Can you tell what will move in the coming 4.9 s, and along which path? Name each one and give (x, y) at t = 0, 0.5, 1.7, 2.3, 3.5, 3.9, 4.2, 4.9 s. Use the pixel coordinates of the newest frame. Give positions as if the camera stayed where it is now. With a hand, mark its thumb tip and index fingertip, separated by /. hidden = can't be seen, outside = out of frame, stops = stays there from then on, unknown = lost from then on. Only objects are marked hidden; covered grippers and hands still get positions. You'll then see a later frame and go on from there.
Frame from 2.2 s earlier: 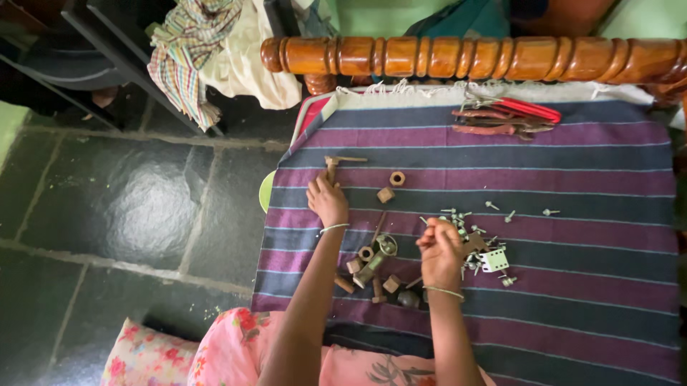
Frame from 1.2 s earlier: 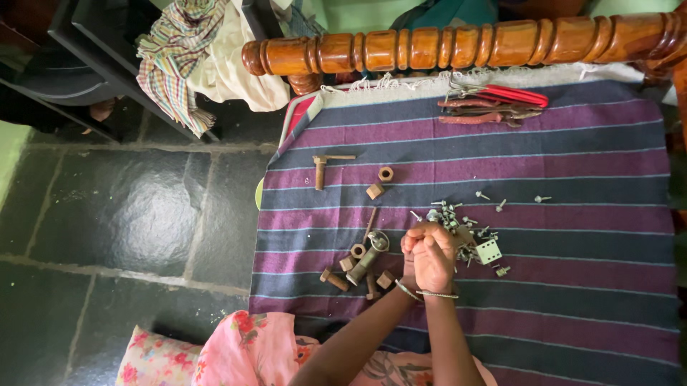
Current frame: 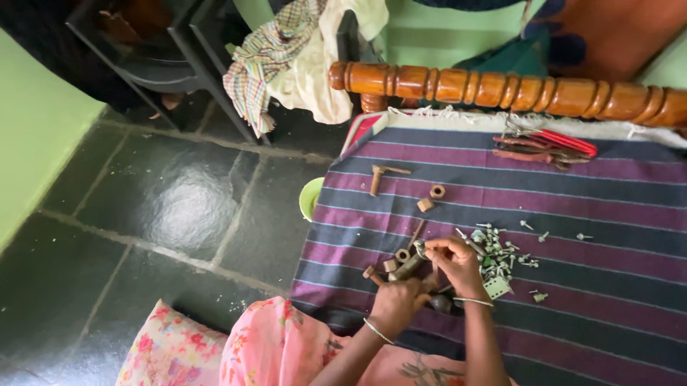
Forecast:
rusty L-shaped handle bolt: (429, 283) (388, 266) (388, 312) (390, 316) (383, 304) (388, 337) (404, 364) (392, 318)
left hand: (429, 297)/(413, 293) (375, 282)/(388, 292) (367, 333)/(373, 344) (390, 330)/(394, 331) (362, 316)/(371, 331) (386, 349)/(396, 349) (394, 383)/(403, 382) (355, 342)/(372, 357)
right hand: (426, 253)/(427, 246) (426, 272)/(413, 280) (421, 323)/(415, 315) (408, 321)/(407, 311) (423, 323)/(420, 330) (390, 326)/(410, 340) (378, 313)/(387, 308) (429, 321)/(422, 326)

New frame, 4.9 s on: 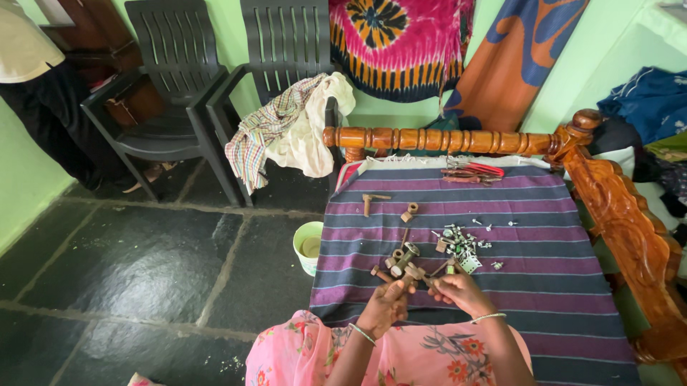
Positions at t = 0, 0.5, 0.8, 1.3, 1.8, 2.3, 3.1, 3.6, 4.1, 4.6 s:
rusty L-shaped handle bolt: (414, 274) (419, 280) (434, 295) (434, 294) (406, 278) (437, 297) (414, 275) (447, 305) (435, 274) (401, 238)
left hand: (399, 280)/(410, 292) (416, 295)/(420, 303) (436, 316)/(431, 322) (425, 321)/(431, 313) (404, 291)/(406, 299) (440, 320)/(436, 323) (413, 290)/(414, 299) (448, 324)/(438, 329) (429, 284)/(433, 288) (404, 246)/(404, 253)
right hand: (436, 281)/(432, 291) (430, 274)/(444, 284) (412, 262)/(434, 270) (426, 275)/(418, 270) (440, 285)/(431, 279) (421, 273)/(414, 268) (448, 284)/(443, 292) (427, 272)/(439, 277) (420, 262)/(413, 264) (426, 242)/(423, 242)

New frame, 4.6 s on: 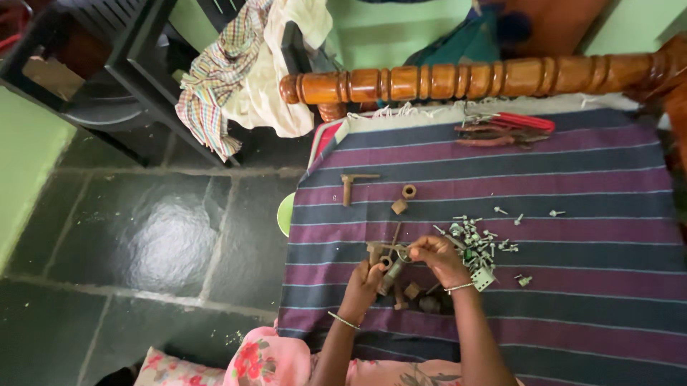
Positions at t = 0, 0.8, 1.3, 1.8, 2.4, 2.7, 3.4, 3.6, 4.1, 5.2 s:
rusty L-shaped handle bolt: (377, 252) (351, 191) (354, 182) (359, 183) (357, 190) stops
bunch of small silver screws: (476, 244) (476, 244) (476, 244) (476, 244) (476, 244) (476, 244) (476, 244) (476, 244) (460, 237) (439, 234)
left hand: (380, 266)/(381, 273) (355, 208)/(349, 209) (352, 195)/(344, 195) (360, 197)/(352, 195) (372, 249)/(366, 241) (371, 279)/(367, 274) (369, 275)/(367, 268) (372, 274)/(372, 266) (375, 273)/(372, 267) (390, 264)/(384, 255)
right hand: (414, 251)/(412, 249) (419, 237)/(413, 235) (416, 241)/(411, 237) (414, 243)/(409, 239) (421, 236)/(417, 232) (441, 229)/(439, 223) (522, 230)/(523, 227) (503, 230)/(504, 225) (445, 268)/(457, 227) (453, 228)/(459, 213)

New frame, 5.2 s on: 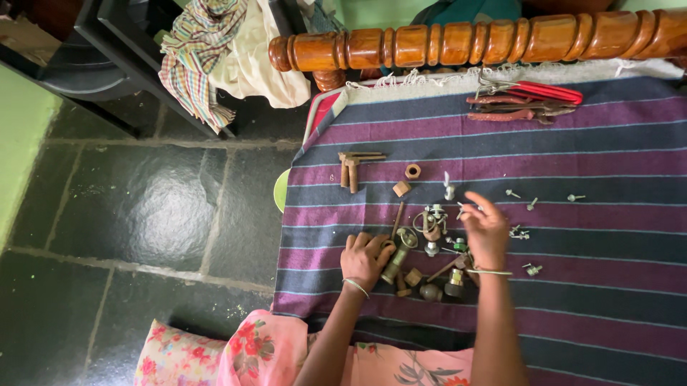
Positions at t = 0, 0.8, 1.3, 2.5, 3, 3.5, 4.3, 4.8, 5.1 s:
rusty L-shaped handle bolt: (463, 264) (463, 264) (463, 264) (463, 264) (463, 264) (463, 264) (455, 279) (352, 277) (381, 302)
left hand: (392, 248)/(386, 238) (410, 258)/(389, 234) (409, 260)/(391, 231) (340, 239)/(352, 230) (417, 282)/(400, 253) (467, 286)/(449, 259) (437, 281)/(447, 269) (337, 288)/(341, 271) (354, 310)/(346, 284)
right hand: (461, 210)/(469, 192) (514, 212)/(553, 195) (501, 211)/(514, 191) (465, 211)/(465, 193) (496, 201)/(497, 190) (509, 199)/(511, 190) (503, 202)/(505, 192) (421, 230)/(411, 222) (398, 305)/(375, 308)

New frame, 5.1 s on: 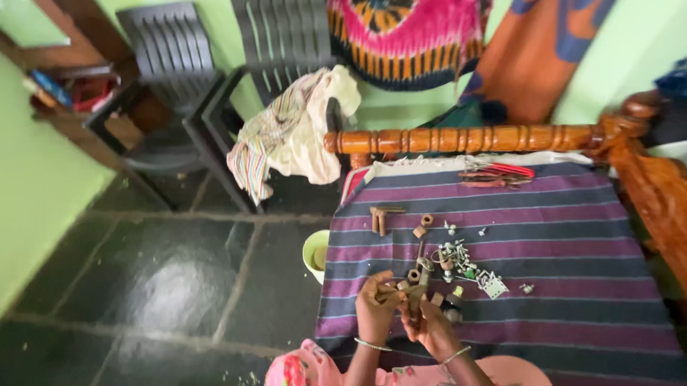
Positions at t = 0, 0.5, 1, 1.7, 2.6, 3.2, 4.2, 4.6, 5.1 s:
rusty L-shaped handle bolt: (411, 294) (393, 291) (397, 311) (420, 359) (406, 335) (403, 318) (418, 330) (406, 318) (433, 342)
left hand: (394, 294)/(387, 275) (406, 301)/(405, 289) (387, 328)/(402, 331) (426, 376)/(416, 363) (416, 341)/(403, 342) (406, 339)/(410, 334) (424, 356)/(414, 355) (411, 330)/(404, 329) (445, 373)/(441, 364)
right hand: (423, 298)/(405, 305) (399, 314)/(398, 297) (407, 313)/(410, 286) (404, 315)/(408, 306) (444, 335)/(413, 333) (447, 303)/(430, 322) (441, 297)/(432, 314) (453, 320)/(446, 332) (441, 307)/(444, 317)

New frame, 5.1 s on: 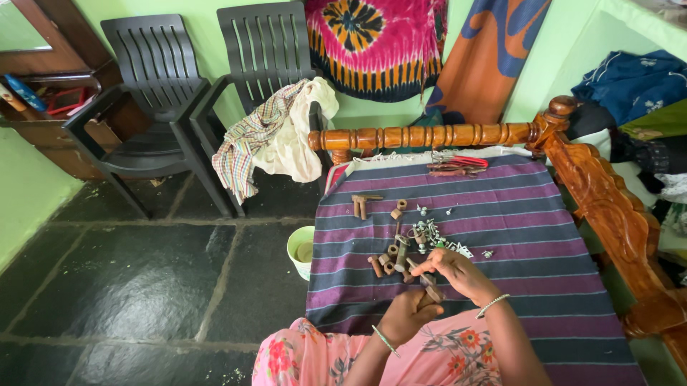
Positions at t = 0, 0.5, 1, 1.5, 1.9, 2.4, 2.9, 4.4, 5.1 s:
rusty L-shaped handle bolt: (428, 287) (405, 276) (422, 289) (406, 276) (404, 276) (426, 289) (405, 275) stops
left hand: (439, 309)/(435, 305) (410, 285)/(405, 289) (431, 304)/(427, 301) (412, 289)/(407, 293) (409, 286)/(406, 289) (436, 307)/(431, 307) (409, 284)/(404, 288) (416, 289)/(411, 294) (409, 289)/(406, 293)
right hand: (433, 256)/(435, 269) (445, 270)/(442, 282) (429, 270)/(433, 270) (432, 264)/(437, 271) (441, 268)/(436, 276) (417, 261)/(428, 262) (451, 269)/(445, 281) (424, 289)/(410, 286) (433, 274)/(439, 280)

